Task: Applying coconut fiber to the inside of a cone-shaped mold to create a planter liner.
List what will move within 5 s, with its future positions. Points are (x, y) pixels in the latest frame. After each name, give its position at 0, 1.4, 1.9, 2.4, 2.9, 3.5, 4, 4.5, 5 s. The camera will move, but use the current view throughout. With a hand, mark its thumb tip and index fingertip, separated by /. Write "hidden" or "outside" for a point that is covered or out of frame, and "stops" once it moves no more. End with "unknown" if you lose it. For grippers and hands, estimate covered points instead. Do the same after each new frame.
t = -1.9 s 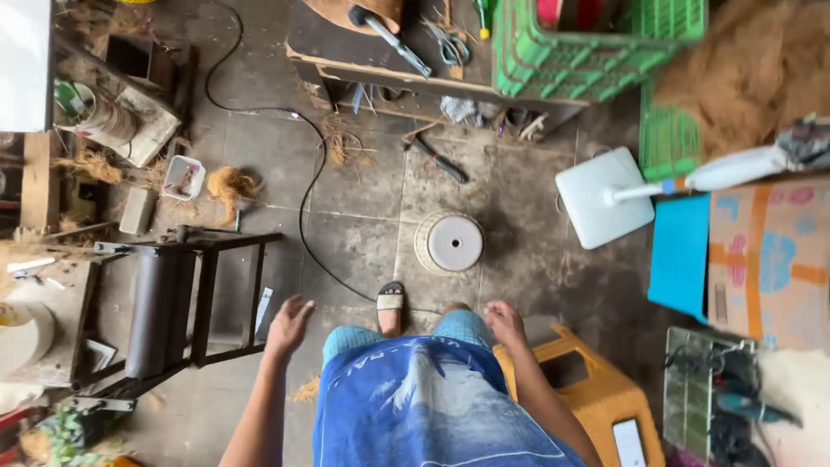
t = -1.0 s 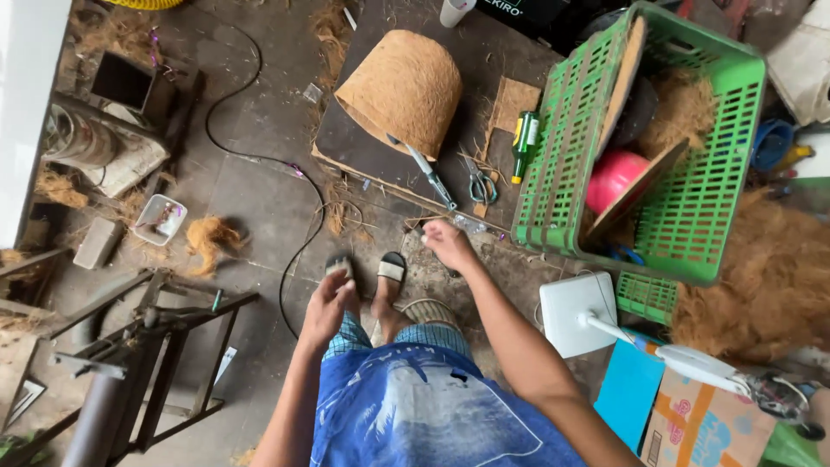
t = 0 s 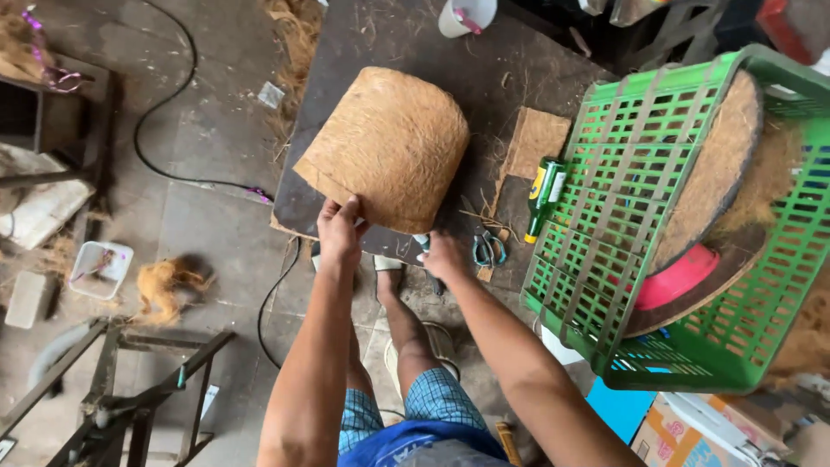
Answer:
coconut fiber planter liner: (386, 149) (177, 285) outside (263, 453) (348, 270) (333, 247) (335, 238) (330, 218) (272, 224)
rubber mallet: (425, 244) (459, 212) (458, 182) stops
plastic cup with pink brush: (467, 14) (467, 14) (467, 14) (467, 14) (467, 14) (459, 8) (446, 19) stops
left hand: (354, 198)/(353, 192) (239, 372)/(242, 363) outside outside (298, 340)/(285, 300) (305, 334)/(267, 315) (308, 323)/(278, 301) (295, 300)/(265, 276) (189, 326)/(191, 272)
right hand: (421, 258)/(429, 240) (441, 222)/(458, 181) outside (427, 458)/(391, 359) (472, 224)/(443, 204) (486, 15)/(481, 8) (477, 38)/(474, 17) (473, 42)/(471, 29) (444, 49)/(435, 54)

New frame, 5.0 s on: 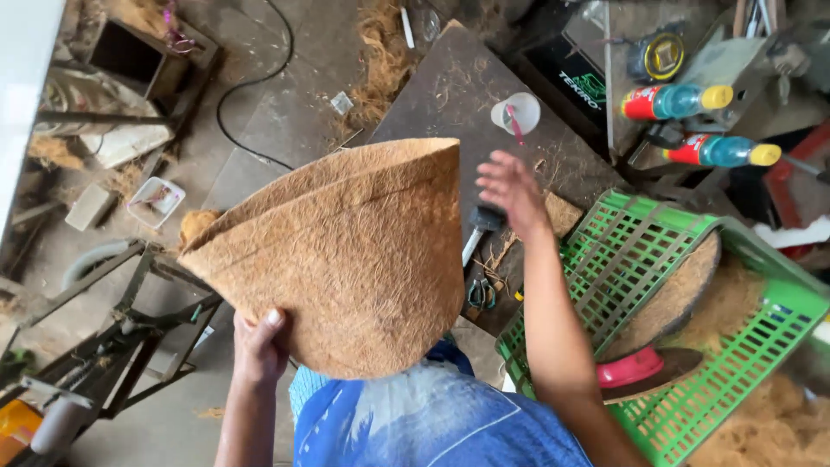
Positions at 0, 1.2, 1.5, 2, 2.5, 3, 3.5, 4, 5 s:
coconut fiber planter liner: (340, 254) (139, 285) (114, 334) (121, 344) (39, 379) outside outside outside outside
left hand: (278, 316)/(276, 270) outside outside outside outside outside outside outside outside
right hand: (497, 167)/(490, 155) outside outside outside outside outside outside outside outside

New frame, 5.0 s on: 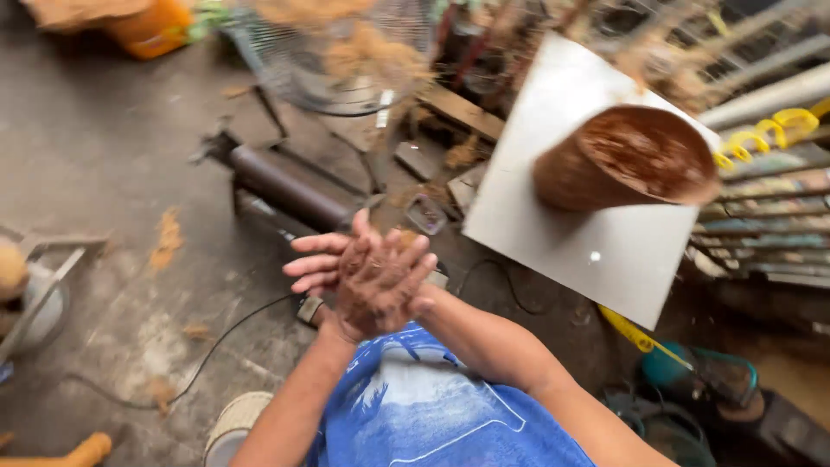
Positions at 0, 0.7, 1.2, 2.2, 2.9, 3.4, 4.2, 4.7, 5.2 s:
left hand: (427, 293)/(436, 262) (67, 338)/(75, 342) outside outside outside outside outside outside outside
right hand: (359, 210)/(294, 244) (190, 180)/(196, 191) outside (10, 52)/(34, 55) outside outside outside outside outside

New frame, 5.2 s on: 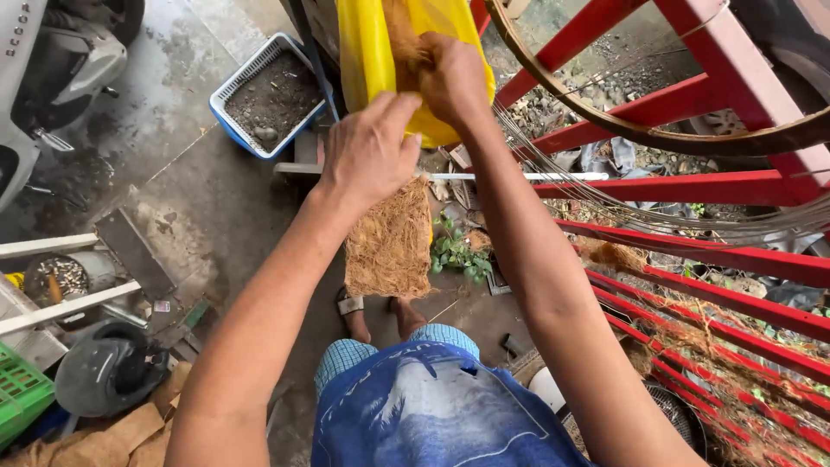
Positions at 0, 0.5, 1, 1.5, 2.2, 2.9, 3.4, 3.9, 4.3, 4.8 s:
clump of coconut fiber: (409, 52) (454, 71) (457, 80) (629, 218) outside outside outside outside outside outside
left hand: (418, 125)/(415, 101) (386, 58)/(402, 63) (391, 67)/(406, 78) (399, 95)/(417, 19) outside outside outside outside outside outside
right hand: (419, 67)/(422, 69) (478, 64)/(471, 55) (482, 85)/(464, 67) (622, 223)/(633, 200) outside outside outside outside outside outside

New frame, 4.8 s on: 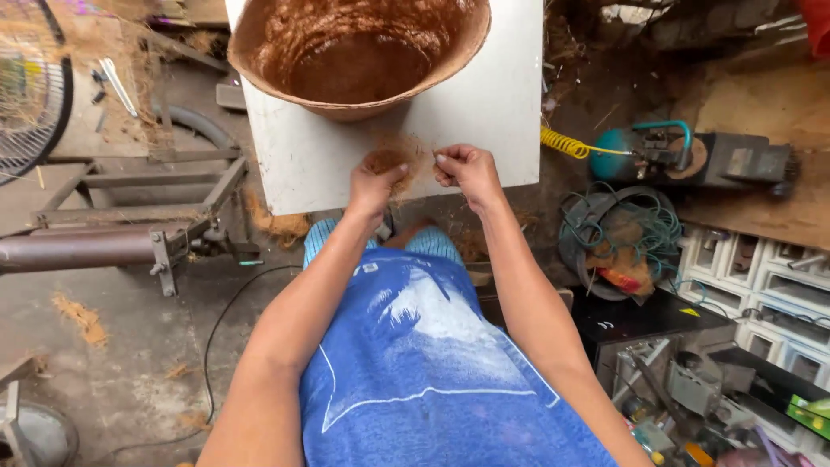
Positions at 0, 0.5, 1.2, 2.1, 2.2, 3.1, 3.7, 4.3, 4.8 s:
clump of coconut fiber: (393, 162) (383, 153) (397, 135) stops
thin wisp of coconut fiber: hidden (490, 116) (437, 71) (393, 88) (394, 90) (405, 88) (401, 92) stops
left hand: (407, 164)/(391, 149) (395, 146)/(388, 145) (354, 165)/(313, 155) (380, 86)/(360, 56) (390, 89)/(368, 62) (390, 80)/(387, 88) (391, 85)/(386, 95) (391, 85)/(381, 92) (393, 91)/(388, 84)
right hand: (436, 157)/(437, 156) (511, 101)/(509, 97) (453, 44)/(441, 40) (397, 78)/(396, 70) (399, 77)/(394, 69) (415, 104)/(399, 61) (414, 71)/(409, 72) (415, 86)/(404, 73) (416, 81)/(397, 72)

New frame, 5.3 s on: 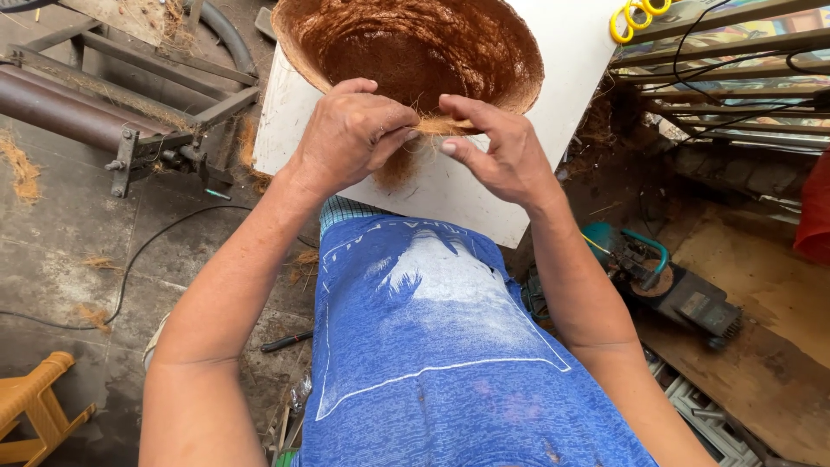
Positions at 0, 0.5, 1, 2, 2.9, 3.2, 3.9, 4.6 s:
thin wisp of coconut fiber: (431, 126) (429, 119) (432, 129) (414, 119) stops
small tuft of coconut fiber: hidden hidden hidden hidden hidden (421, 164) (575, 176) (531, 146)
left hand: (414, 126)/(412, 122) (406, 106)/(411, 119) (424, 136)/(407, 138) (402, 166)/(414, 87) (392, 184)/(388, 152) (392, 169)/(385, 168) (397, 192)/(390, 182) (489, 154)/(489, 137)
right hand: (442, 144)/(443, 99) (462, 116)/(451, 119) (442, 141)/(449, 141) (494, 164)/(522, 104) (406, 162)/(413, 159) (426, 167)/(427, 164) (579, 183)/(574, 180) (536, 143)/(533, 141)

